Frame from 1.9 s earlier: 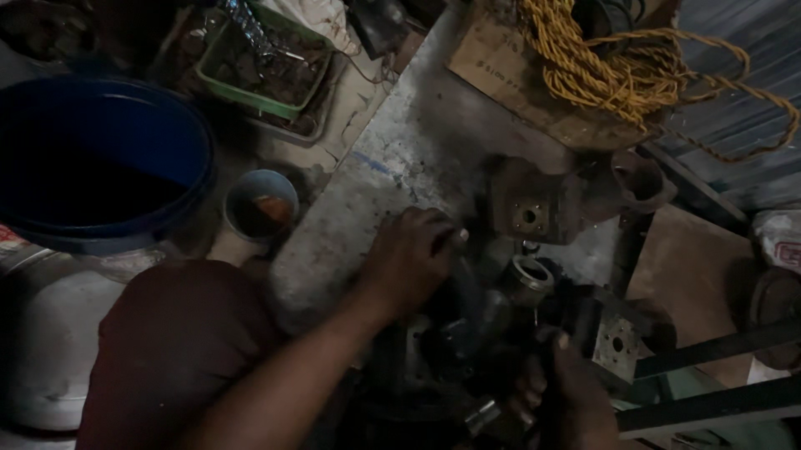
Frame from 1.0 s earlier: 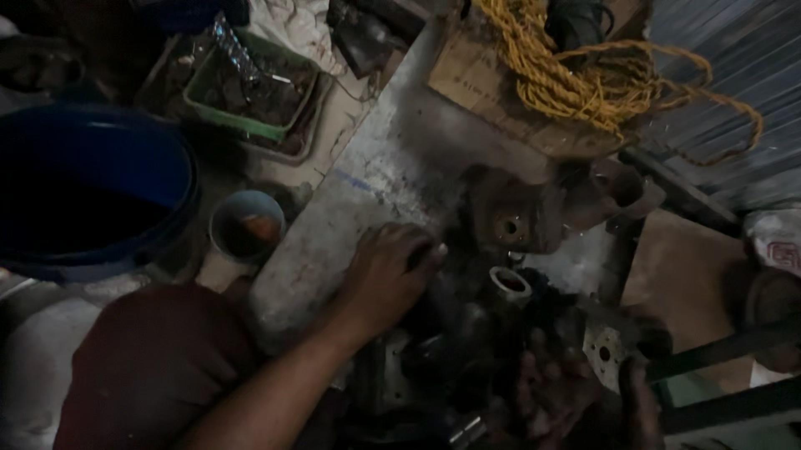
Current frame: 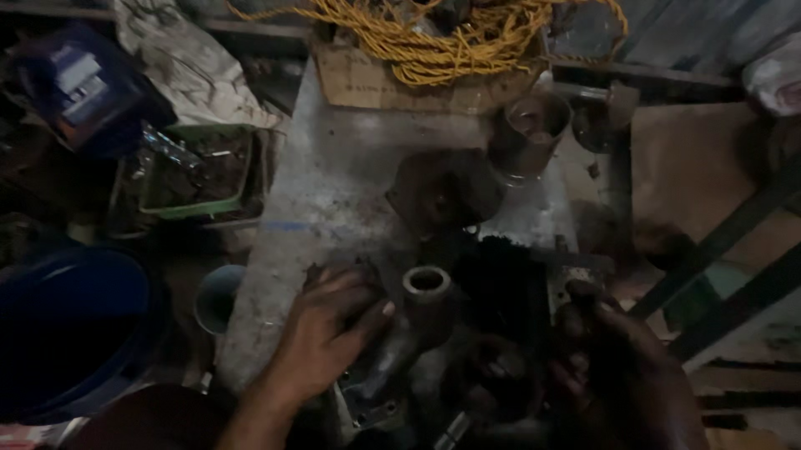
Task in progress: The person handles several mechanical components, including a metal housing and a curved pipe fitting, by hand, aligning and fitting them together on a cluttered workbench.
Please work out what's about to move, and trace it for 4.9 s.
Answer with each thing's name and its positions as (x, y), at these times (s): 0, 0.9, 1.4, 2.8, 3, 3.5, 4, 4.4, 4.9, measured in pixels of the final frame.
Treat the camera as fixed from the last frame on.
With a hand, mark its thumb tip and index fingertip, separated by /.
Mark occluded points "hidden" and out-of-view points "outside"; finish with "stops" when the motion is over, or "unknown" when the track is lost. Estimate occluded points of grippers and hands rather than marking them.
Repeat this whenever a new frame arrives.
curved metal pipe fitting: (394, 335) (400, 324) (394, 317) (389, 317) (393, 324) (409, 355) (408, 329) (407, 327) (411, 344)
metal pump housing with gear: (357, 394) (369, 371) (367, 372) (355, 367) (367, 377) (374, 377) (362, 350) (362, 351) (371, 363)
left hand: (388, 310)/(379, 308) (382, 416)/(329, 286) (361, 405)/(354, 336) (375, 428)/(334, 327) (389, 438)/(340, 322) (348, 448)/(365, 326) (353, 432)/(338, 323) (360, 429)/(333, 318) (345, 384)/(351, 335)
right hand: (601, 293)/(578, 286) (418, 336)/(444, 283) (419, 300)/(442, 264) (405, 289)/(423, 258) (405, 305)/(425, 273) (430, 361)/(467, 326) (437, 316)/(465, 295) (438, 311)/(462, 283) (438, 328)/(488, 287)

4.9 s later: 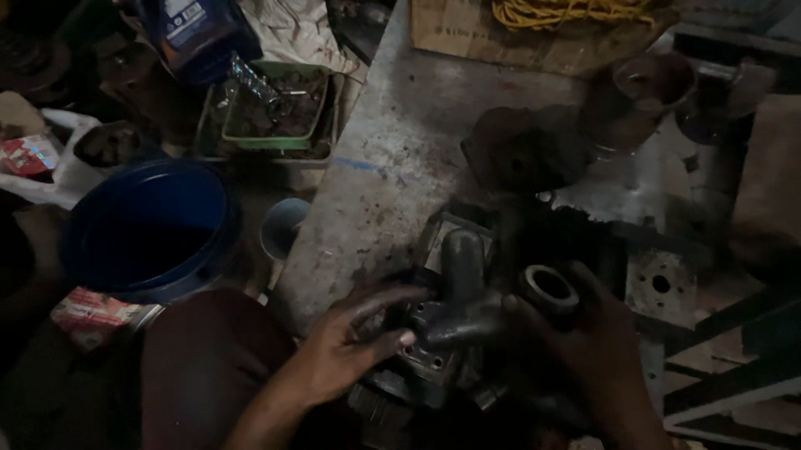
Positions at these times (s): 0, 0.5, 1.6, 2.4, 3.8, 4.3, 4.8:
curved metal pipe fitting: (482, 312) (484, 319) (490, 315) (487, 315) (394, 229) (434, 266) (462, 268)
left hand: (414, 340)/(422, 293) (416, 334)/(427, 301) (417, 325)/(429, 293) (415, 321)/(428, 296) (356, 201)/(380, 187) (389, 210)/(399, 197) (436, 232)/(426, 205)
right hand: (512, 301)/(571, 266) (530, 307)/(576, 281) (616, 313)/(621, 305) (544, 336)/(579, 281) (601, 309)/(590, 301) (513, 366)/(500, 328) (485, 370)/(481, 328)

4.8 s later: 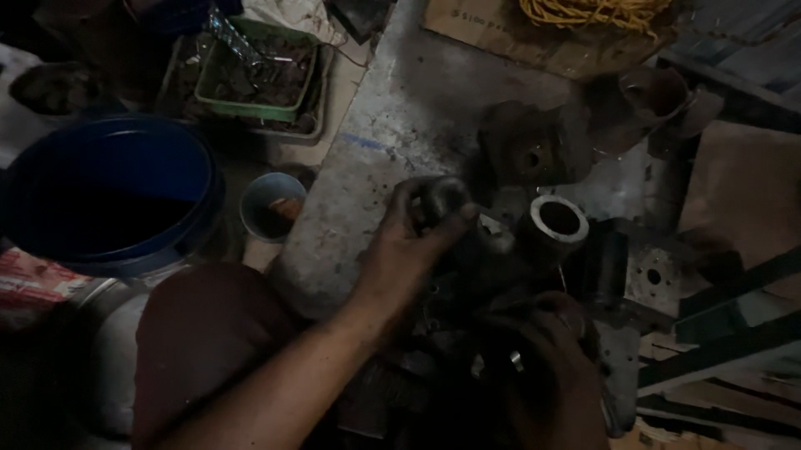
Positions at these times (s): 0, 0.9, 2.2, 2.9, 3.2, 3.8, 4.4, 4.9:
curved metal pipe fitting: (488, 250) (498, 272) (510, 287) (522, 288) (518, 282) (518, 288) (514, 275) (509, 275)
metal pump housing with gear: (444, 306) (444, 306) (444, 306) (444, 306) (444, 306) (444, 306) (445, 282) (448, 278)
left hand: (470, 211)/(450, 186) (492, 229)/(478, 194) (488, 224)/(475, 202) (495, 225)/(492, 202) (491, 220)/(491, 202) (491, 223)/(496, 205) (454, 319)/(449, 244) (449, 310)/(452, 257)
right hand: (496, 355)/(494, 313) (490, 371)/(491, 326) (484, 355)/(489, 329) (477, 358)/(498, 323) (474, 342)/(504, 324) (470, 348)/(492, 328) (465, 342)/(481, 316) (466, 328)/(505, 301)

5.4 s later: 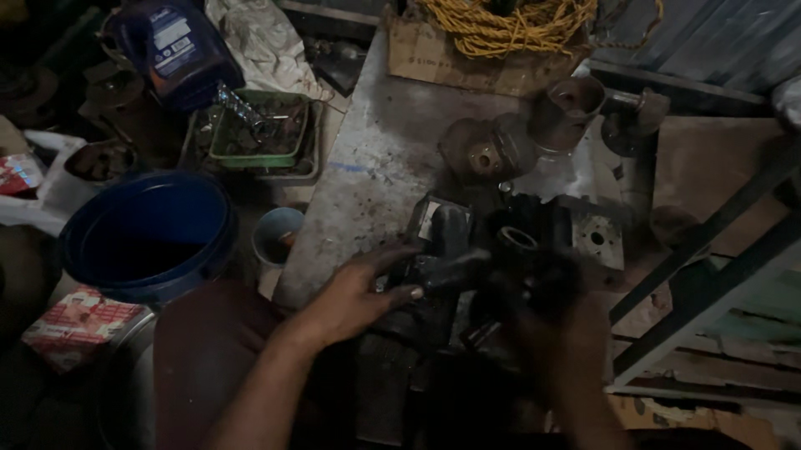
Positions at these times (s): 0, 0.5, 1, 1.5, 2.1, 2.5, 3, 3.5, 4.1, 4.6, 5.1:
curved metal pipe fitting: (463, 260) (469, 260) (463, 266) (463, 266) (463, 266) (463, 266) (463, 266) (464, 266) (434, 256) (440, 265) (460, 262)
left hand: (415, 296)/(417, 250) (413, 283)/(419, 249) (404, 266)/(404, 229) (358, 234)/(361, 211) (329, 214)/(334, 204) (349, 217)/(349, 204) (366, 227)/(363, 216) (374, 234)/(370, 218) (377, 233)/(371, 214) (369, 234)/(361, 213) (364, 236)/(360, 218)
right hand: (488, 281)/(510, 261) (497, 269)/(519, 233) (579, 247)/(570, 242) (587, 274)/(576, 256) (626, 253)/(619, 230) (621, 261)/(617, 240) (585, 289)/(577, 285) (464, 355)/(451, 296) (444, 337)/(425, 287) (464, 325)/(449, 289) (531, 307)/(528, 276)

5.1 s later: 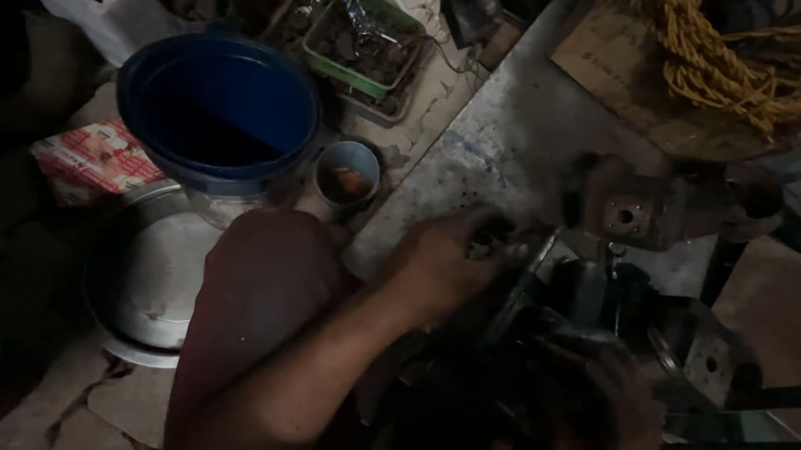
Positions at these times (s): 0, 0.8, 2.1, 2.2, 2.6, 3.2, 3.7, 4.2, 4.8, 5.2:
curved metal pipe fitting: (595, 328) (555, 316) (548, 329) (562, 329) (549, 328) (559, 315) (586, 311) (584, 311) (613, 352) (728, 369)
metal pump housing with gear: (526, 325) (507, 326) (505, 358) (521, 359) (507, 353) (513, 340) (538, 333) (535, 324) (564, 336) (594, 344)
left hand: (523, 251)/(513, 222) (511, 257)/(507, 229) (588, 306)/(587, 273) (578, 311)/(567, 310) (581, 311)/(587, 280) (583, 298)/(591, 258) (567, 266)/(582, 242) (560, 262)/(579, 241) (578, 249)/(560, 238) (566, 247)/(537, 239)
right hand: (586, 386)/(599, 353) (550, 374)/(556, 344) (570, 390)/(574, 360) (571, 391)/(576, 361) (574, 394)/(584, 363) (555, 388)/(577, 357) (556, 393)/(585, 365) (543, 382)/(575, 360) (647, 383)/(688, 367) (609, 408)/(628, 394)

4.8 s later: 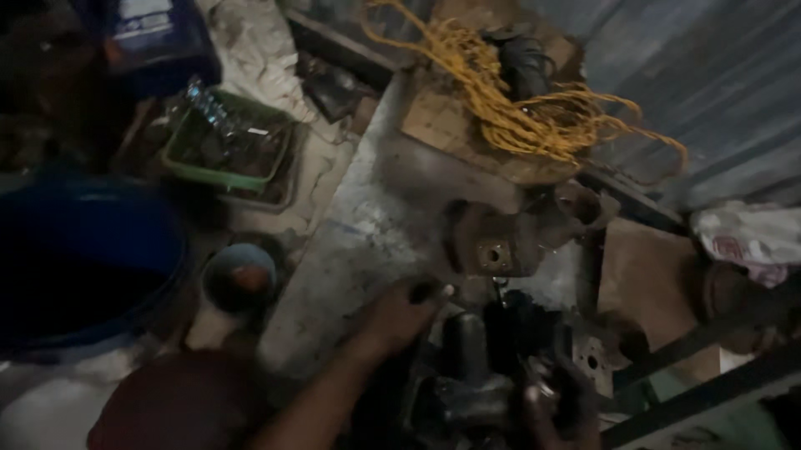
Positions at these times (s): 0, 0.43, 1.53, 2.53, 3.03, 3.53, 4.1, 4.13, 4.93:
curved metal pipe fitting: (478, 385) (543, 377) (538, 390) (538, 390) (536, 420) (496, 402) (464, 381) (463, 381) (452, 394)
metal pump housing with gear: (438, 387) (470, 383) (468, 444) (468, 444) outside outside (414, 442) (413, 443) (390, 443)
dark round metal cup: hidden hidden (550, 413) (550, 413) (547, 423) (517, 370) stops
chrome socket: hidden hidden outside outside outside (463, 392) (473, 391) stops
left hand: (450, 294)/(440, 284) (444, 292)/(424, 289) (206, 354)/(207, 349) (235, 361)/(233, 360) (304, 367)/(300, 365) (286, 363)/(288, 360) (294, 349)/(292, 339) (294, 347)/(292, 339) (248, 365)/(259, 358)
right hand: (539, 382)/(564, 355) (525, 413)/(538, 392) (450, 430)/(453, 407) outside outside (514, 424)/(530, 383) outside/(506, 418) outside/(498, 419) outside/(442, 411)

